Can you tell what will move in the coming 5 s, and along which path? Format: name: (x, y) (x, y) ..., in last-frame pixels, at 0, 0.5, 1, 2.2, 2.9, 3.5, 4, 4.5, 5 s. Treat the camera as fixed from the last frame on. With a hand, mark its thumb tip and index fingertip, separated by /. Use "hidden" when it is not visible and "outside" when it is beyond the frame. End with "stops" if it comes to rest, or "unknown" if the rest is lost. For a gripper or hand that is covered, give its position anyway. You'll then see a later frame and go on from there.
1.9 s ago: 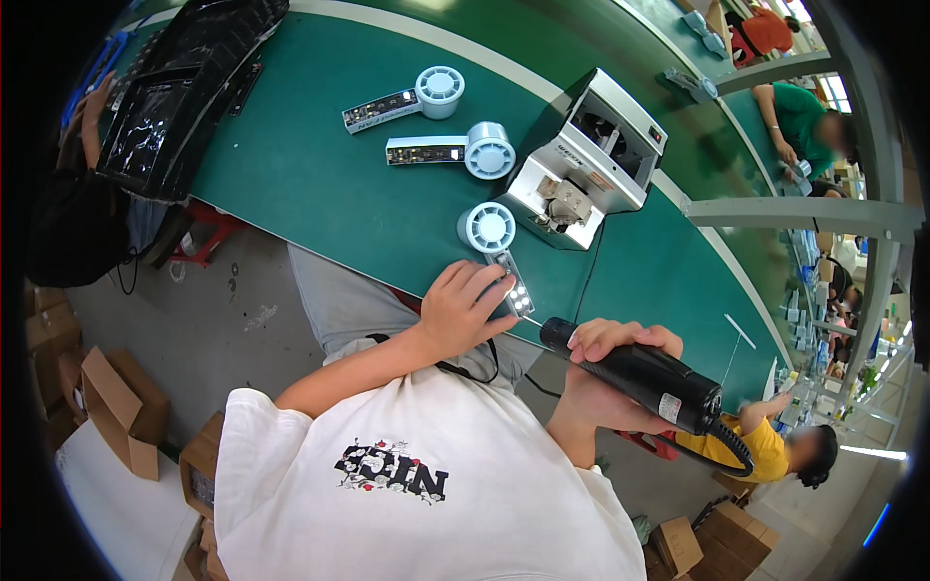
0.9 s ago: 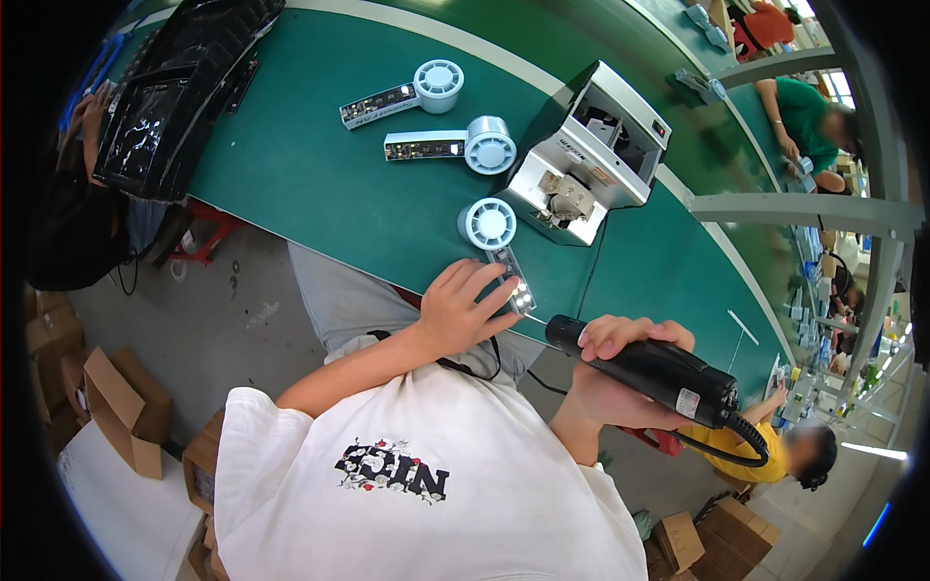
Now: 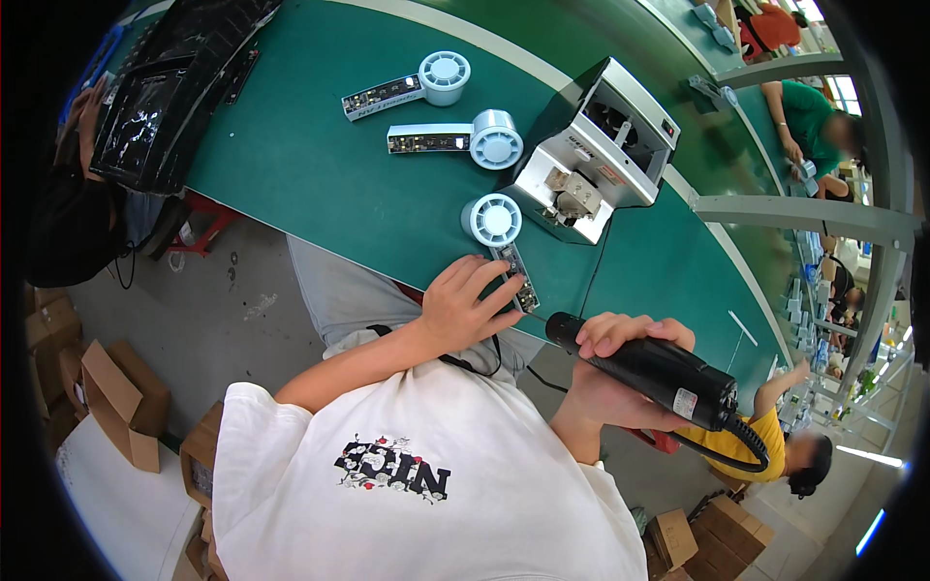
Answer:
black electric screwdriver: (635, 376) (626, 378) (621, 378) (666, 349) (650, 358) (707, 224) (656, 294) (633, 277) (609, 293)

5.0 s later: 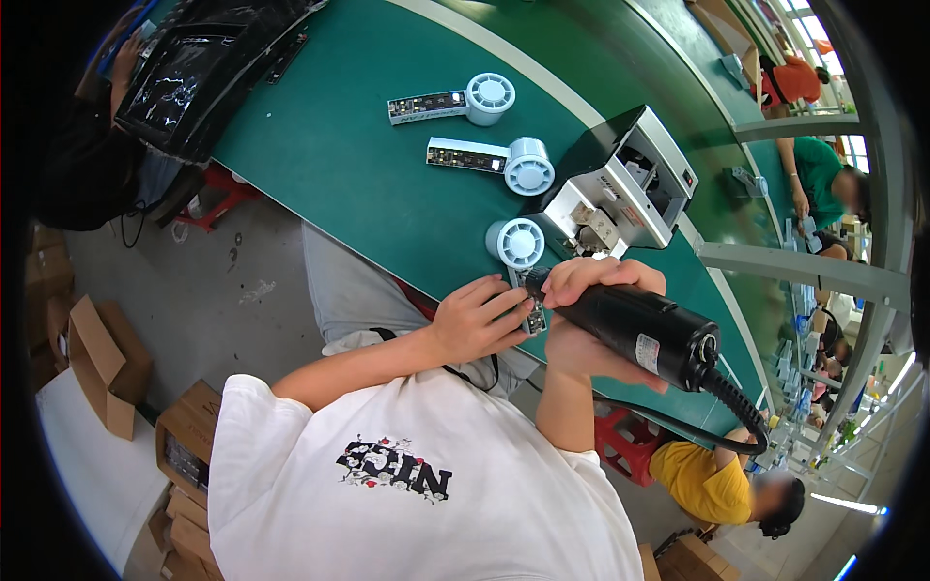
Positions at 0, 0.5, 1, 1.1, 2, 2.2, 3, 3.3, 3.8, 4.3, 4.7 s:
black electric screwdriver: (625, 322) (708, 331) (771, 293) (768, 283) (672, 192) (664, 184) (675, 187) stops
light blue handheld fan: (519, 263) (518, 260) (699, 198) (770, 106) (698, 74) (683, 67) (792, 126) stops
light blue handheld fan: (464, 102) (464, 102) (464, 102) hidden hidden hidden (473, 96) (476, 101) (480, 117) stops
left hand: (523, 332)/(527, 306) (538, 338)/(538, 285) (526, 224)/(553, 202) (587, 105)/(605, 97) (637, 57)/(644, 63) (614, 48)/(628, 55) (432, 90)/(438, 76) (430, 118)/(434, 99) (424, 133)/(431, 110) (423, 128)/(428, 107) (423, 136)/(429, 111)
right hand: (662, 414)/(615, 272) (773, 397)/(743, 265) (815, 320)/(784, 254) (807, 303)/(766, 248) (716, 175)/(649, 162) (708, 165)/(645, 157) (731, 174)/(656, 155) stops

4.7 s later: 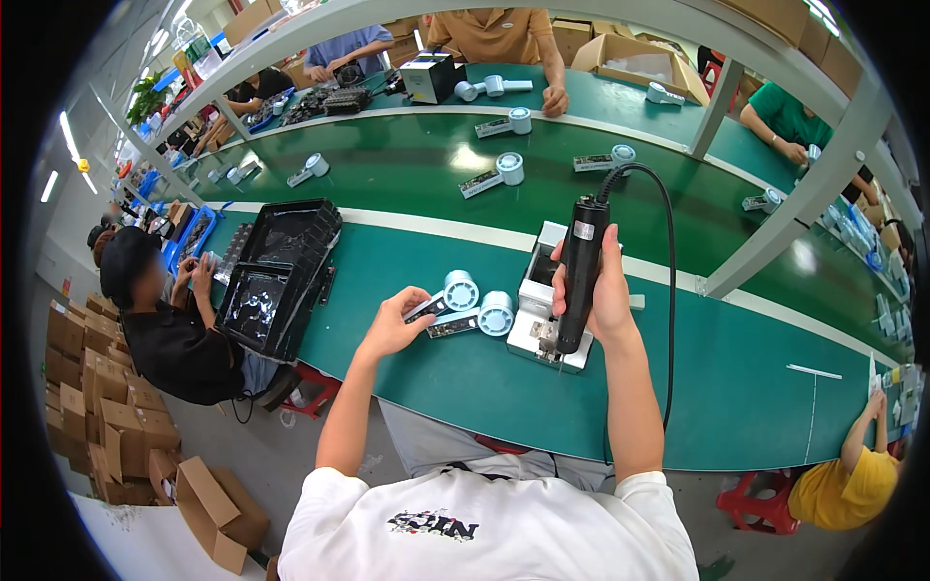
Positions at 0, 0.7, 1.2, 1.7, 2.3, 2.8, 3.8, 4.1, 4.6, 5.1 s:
black electric screwdriver: (581, 273) (575, 280) (586, 273) (612, 282) (594, 320) (595, 388) (577, 408) (578, 407) (572, 408) (582, 398)
light blue handheld fan: (497, 173) (505, 177) (455, 304) (501, 403) (511, 404) (518, 400) stops
left hand: (431, 319)/(429, 301) (487, 194)/(495, 171) (451, 333)/(438, 304) (521, 433)/(514, 411) (524, 463)/(525, 433) (542, 453)/(535, 425) stops
right hand: (618, 225)/(557, 259) (612, 234)/(550, 264) (626, 225)/(563, 255) (687, 277)/(592, 250) (652, 329)/(575, 298) (666, 419)/(585, 350) (619, 463)/(565, 376) (623, 460)/(565, 376) (578, 423)/(561, 381) (633, 407)/(569, 367)

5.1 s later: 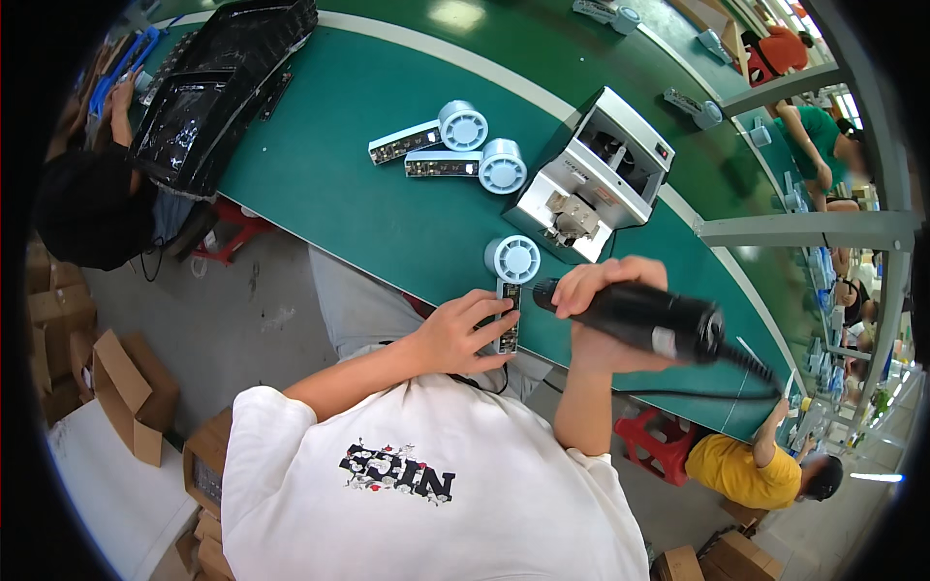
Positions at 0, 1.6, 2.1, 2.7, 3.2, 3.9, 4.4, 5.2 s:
black electric screwdriver: (632, 314) (635, 363) (616, 377) (697, 227) (670, 333) (651, 354) stops
light blue handheld fan: (510, 283) (495, 256) stops
left hand: (507, 350)/(513, 316) (513, 322)/(515, 287) (515, 327)/(516, 287) (517, 318)/(517, 285) (515, 321)/(520, 291) stops
right hand: (694, 345)/(621, 269) (688, 429)/(642, 319) (636, 464)/(611, 343) (778, 290)/(695, 175) (729, 407)/(682, 281) (707, 419)/(666, 312) (687, 426)/(647, 314) (689, 421)/(649, 316)

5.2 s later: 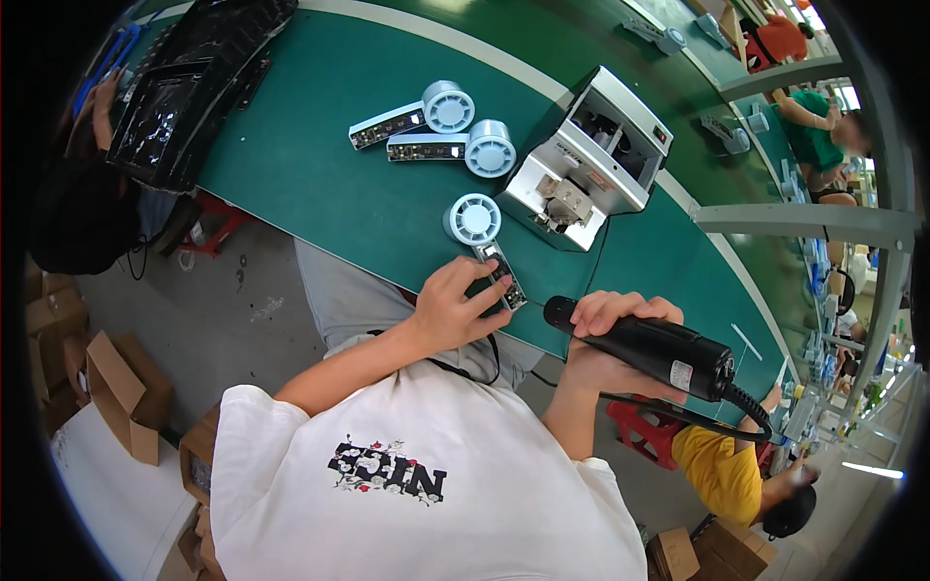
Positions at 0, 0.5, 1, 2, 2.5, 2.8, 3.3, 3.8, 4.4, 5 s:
black electric screwdriver: (642, 343) (642, 342) (641, 343) (641, 343) (641, 333) (629, 350) (712, 216) (654, 274) (592, 260) (579, 266)
right hand: (682, 417)/(644, 308) (682, 416)/(643, 304) (689, 414)/(644, 298) (691, 410)/(634, 306) (696, 385)/(634, 294) (670, 394)/(618, 317) (802, 297)/(719, 159) (749, 357)/(667, 203) (681, 348)/(587, 200) (661, 355)/(573, 204)

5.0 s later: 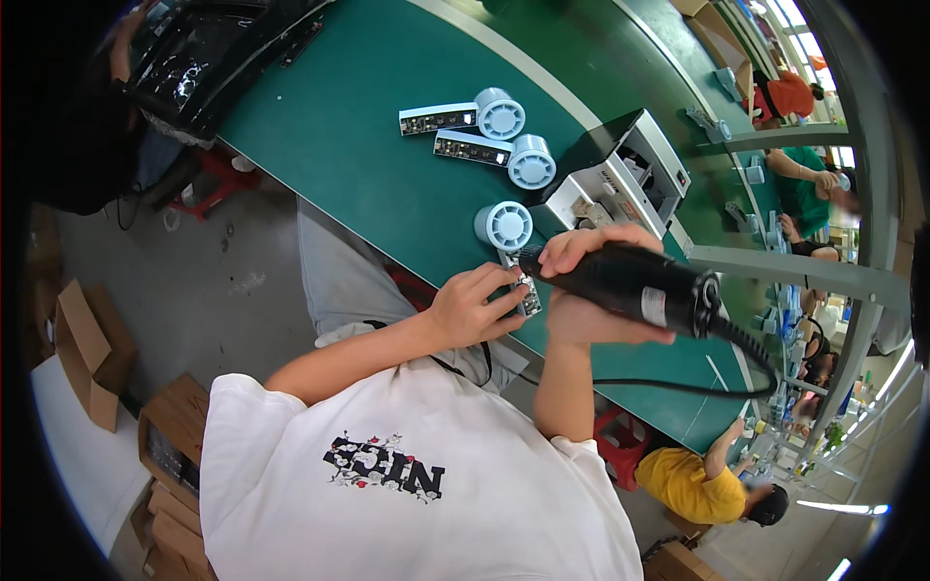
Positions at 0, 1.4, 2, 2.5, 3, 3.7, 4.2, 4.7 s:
black electric screwdriver: (622, 282) (655, 326) (654, 328) (652, 323) (664, 331) (535, 272) (532, 251) (630, 367)
light blue handheld fan: (509, 250) (533, 256) (533, 256) (533, 256) (533, 256) (410, 188) (643, 69) (641, 63)
left hand: (518, 315)/(524, 289) (548, 317)/(551, 311) (551, 316)/(551, 311) (541, 312)/(545, 305) (521, 331)/(549, 272) (367, 262)/(379, 215) (605, 66)/(616, 73) (606, 47)/(620, 56)
right hand: (680, 361)/(622, 229) (703, 346)/(695, 309) (702, 348)/(691, 308) (701, 346)/(689, 304) (720, 351)/(691, 295) (514, 308)/(505, 274) (516, 290)/(533, 228) (596, 368)/(624, 337)

